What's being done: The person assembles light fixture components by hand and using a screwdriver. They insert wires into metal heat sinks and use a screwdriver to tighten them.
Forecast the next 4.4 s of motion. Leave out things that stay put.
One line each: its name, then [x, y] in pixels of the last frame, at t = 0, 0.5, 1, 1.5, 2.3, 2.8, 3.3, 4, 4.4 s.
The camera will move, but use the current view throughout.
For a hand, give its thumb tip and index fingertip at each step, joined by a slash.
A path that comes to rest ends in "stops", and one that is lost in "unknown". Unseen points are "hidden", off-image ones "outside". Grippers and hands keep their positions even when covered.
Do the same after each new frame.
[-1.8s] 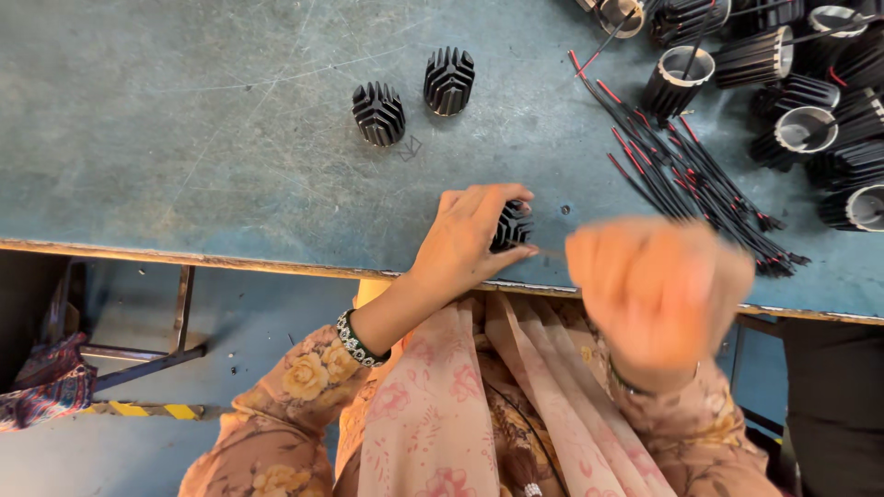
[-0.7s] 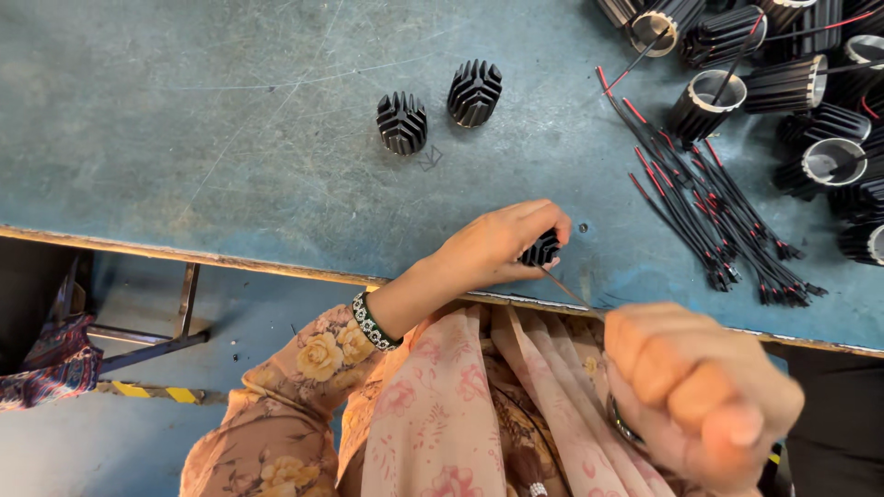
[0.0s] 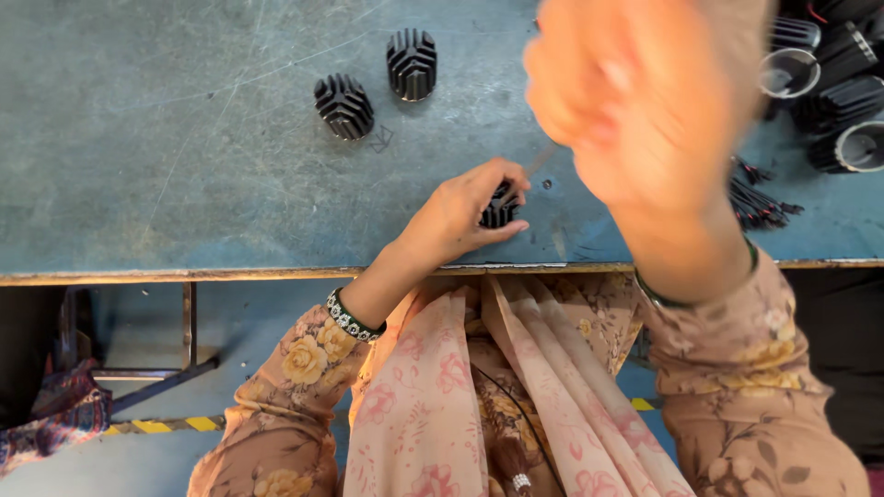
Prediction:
black finned metal heat sink: [499, 206] [497, 206] [494, 196] [494, 195] [493, 210] [493, 210] [486, 221] [480, 240] [478, 240]
green-handled screwdriver: [547, 153] [522, 121] [502, 65] [533, 101] [549, 332] [764, 336] [652, 341] [634, 319] [632, 315]
left hand: [523, 226]/[521, 184] [515, 224]/[503, 173] [511, 213]/[499, 169] [516, 216]/[498, 169] [504, 234]/[503, 191] [516, 234]/[504, 187] [491, 250]/[492, 189] [477, 265]/[488, 213] [476, 264]/[483, 214]
right hand: outside/[629, 87] outside/[556, 21] [523, 4]/[548, 38] [537, 15]/[555, 67] [584, 485]/[613, 456] [767, 405]/[803, 406] [701, 401]/[795, 432] [769, 390]/[764, 393] [794, 374]/[755, 377]

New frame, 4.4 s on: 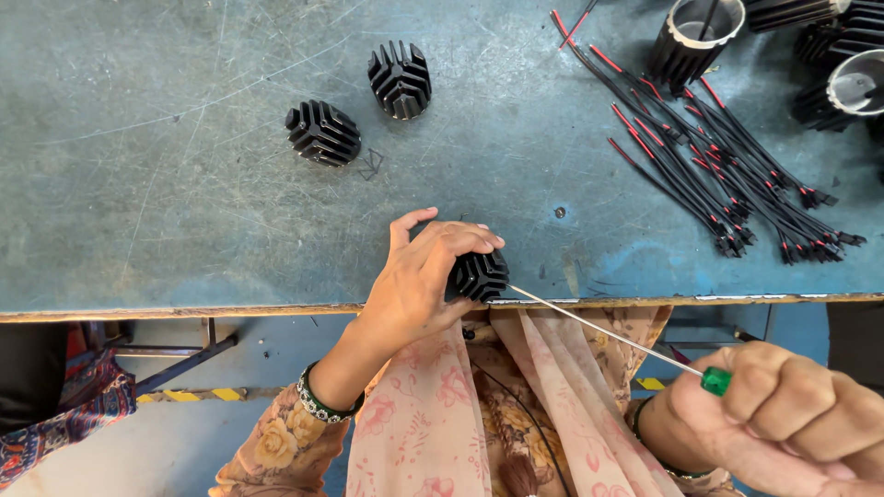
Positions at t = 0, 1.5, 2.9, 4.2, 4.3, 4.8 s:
black finned metal heat sink: [478, 273] [462, 275] stops
green-handled screwdriver: [656, 355] [587, 364] [608, 358] [573, 343] [573, 343] [587, 364]
left hand: [478, 295]/[481, 250] [500, 289]/[488, 258] [506, 307]/[485, 258] [498, 304]/[489, 258] [499, 307]/[488, 258] [491, 301]/[481, 259]
right hand: [851, 462]/[801, 446] [647, 423]/[622, 371] [673, 400]/[655, 362] [604, 368]/[598, 348] [605, 369]/[599, 347] [658, 411]/[628, 361]

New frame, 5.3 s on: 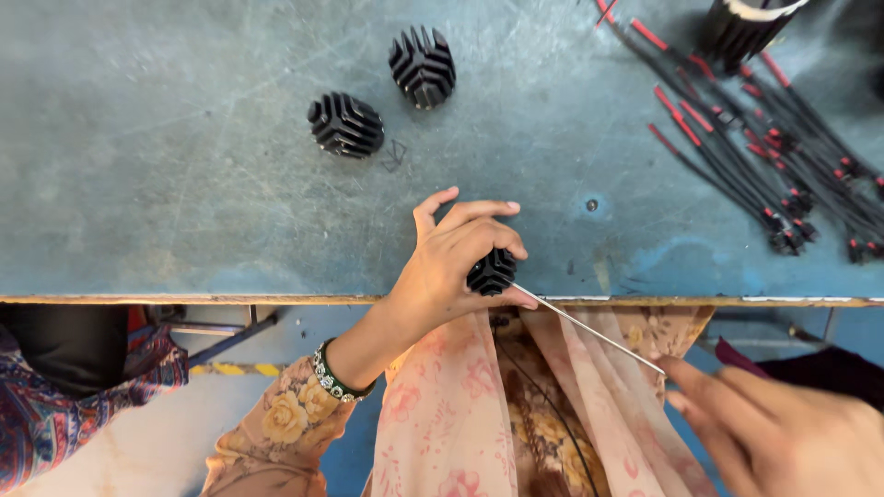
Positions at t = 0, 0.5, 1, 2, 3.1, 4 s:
black finned metal heat sink: [490, 271] [489, 266] [492, 259] [463, 263] stops
green-handled screwdriver: [635, 356] outside [710, 316] [664, 349] [666, 334] [656, 343]
left hand: [528, 309]/[513, 257] [528, 312]/[518, 225] [495, 318]/[466, 221] [470, 293]/[444, 225] [481, 298]/[476, 233] [487, 298]/[478, 235]
right hand: [688, 403]/[675, 360] outside/[830, 339] [737, 391]/[740, 352] [742, 410]/[757, 395] [732, 380]/[745, 361] [717, 382]/[735, 366]

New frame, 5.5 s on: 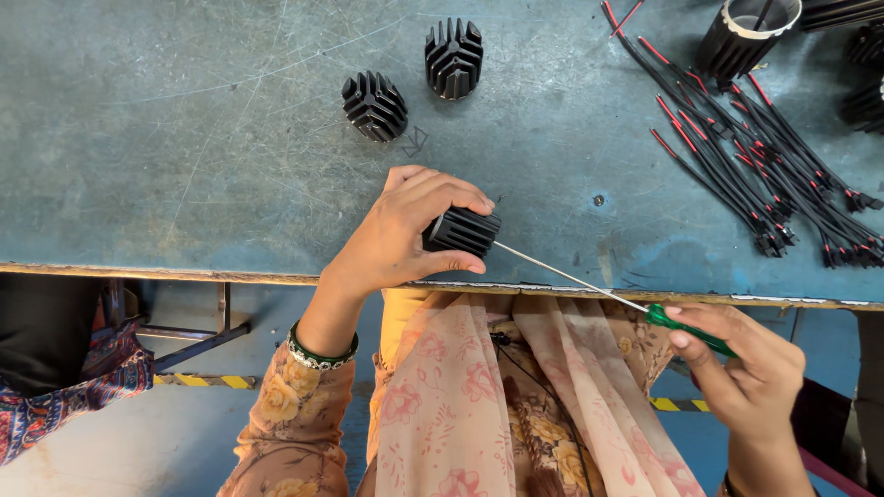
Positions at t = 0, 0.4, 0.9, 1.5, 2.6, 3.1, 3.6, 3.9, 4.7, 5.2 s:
black finned metal heat sink: [463, 231] [462, 231] [466, 230] [471, 228] [472, 216] [506, 229] [490, 234] stops
green-handled screwdriver: [619, 300] [591, 299] [547, 303] [615, 298] [574, 136] [605, 125] stops
black and red connector wire: hidden hidden hidden hidden hidden hidden [744, 177] [673, 228] [663, 245] [686, 259]
left hand: [481, 272]/[480, 212] [484, 269]/[480, 214] [484, 265]/[492, 186] [473, 154]/[483, 131] [477, 248]/[448, 174] [508, 257]/[495, 189] [496, 267]/[470, 188] [501, 224]/[489, 202] [532, 252]/[525, 245] [482, 248]/[495, 229]
right hand: [677, 329]/[684, 311] [634, 324]/[628, 300] [571, 331]/[567, 317] [632, 349]/[615, 339] [610, 215]/[625, 184] [728, 133]/[757, 117] [830, 207]/[846, 205] [778, 243]/[780, 238] [763, 283]/[770, 252] [710, 268]/[695, 259]

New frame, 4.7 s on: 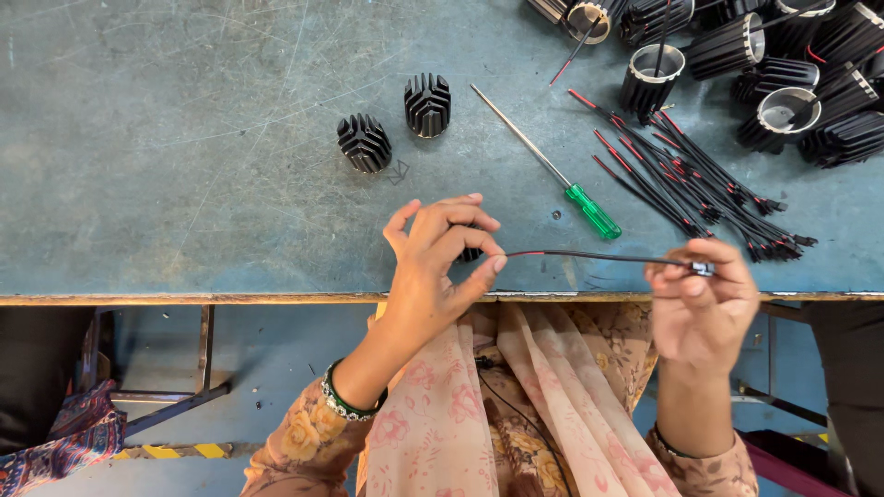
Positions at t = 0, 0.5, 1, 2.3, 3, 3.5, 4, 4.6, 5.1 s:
black finned metal heat sink: [467, 248] [467, 248] [428, 239] [473, 243] [505, 223] [498, 220] [487, 230] [473, 232] [464, 233]
black and red connector wire: [608, 257] [628, 268] [645, 197] [612, 297] [628, 221] [601, 232] [629, 214] [592, 224] [567, 231]
left hand: [499, 263]/[493, 256] [457, 257]/[467, 240] [438, 262]/[414, 212] [493, 265]/[476, 216] [497, 253]/[504, 188] [523, 251]/[497, 191] [505, 272]/[473, 198] [484, 233]/[460, 195] [478, 236]/[459, 201]
right hand: [688, 279]/[689, 254] [648, 274]/[635, 268] [670, 195]/[662, 196] [572, 284]/[586, 274] [626, 229]/[619, 223] [590, 239]/[583, 229] [626, 215]/[620, 216] [574, 228]/[577, 223] [573, 229]/[573, 221]

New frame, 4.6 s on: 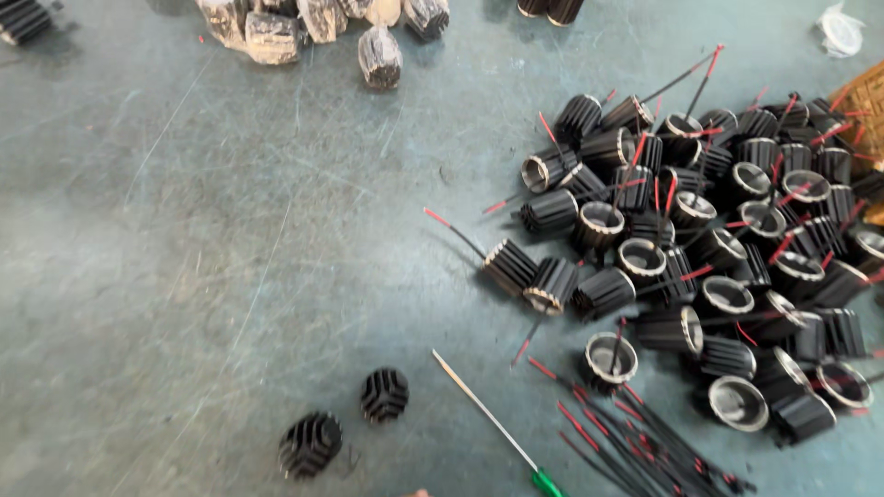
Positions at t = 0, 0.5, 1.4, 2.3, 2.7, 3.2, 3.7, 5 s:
black and red connector wire: [563, 473] [535, 470] outside outside outside outside outside outside
left hand: outside/[424, 460] outside/[422, 469] outside outside outside outside outside outside
right hand: [542, 469]/[544, 461] [541, 467]/[540, 458] [576, 496]/[577, 491] outside outside outside outside outside

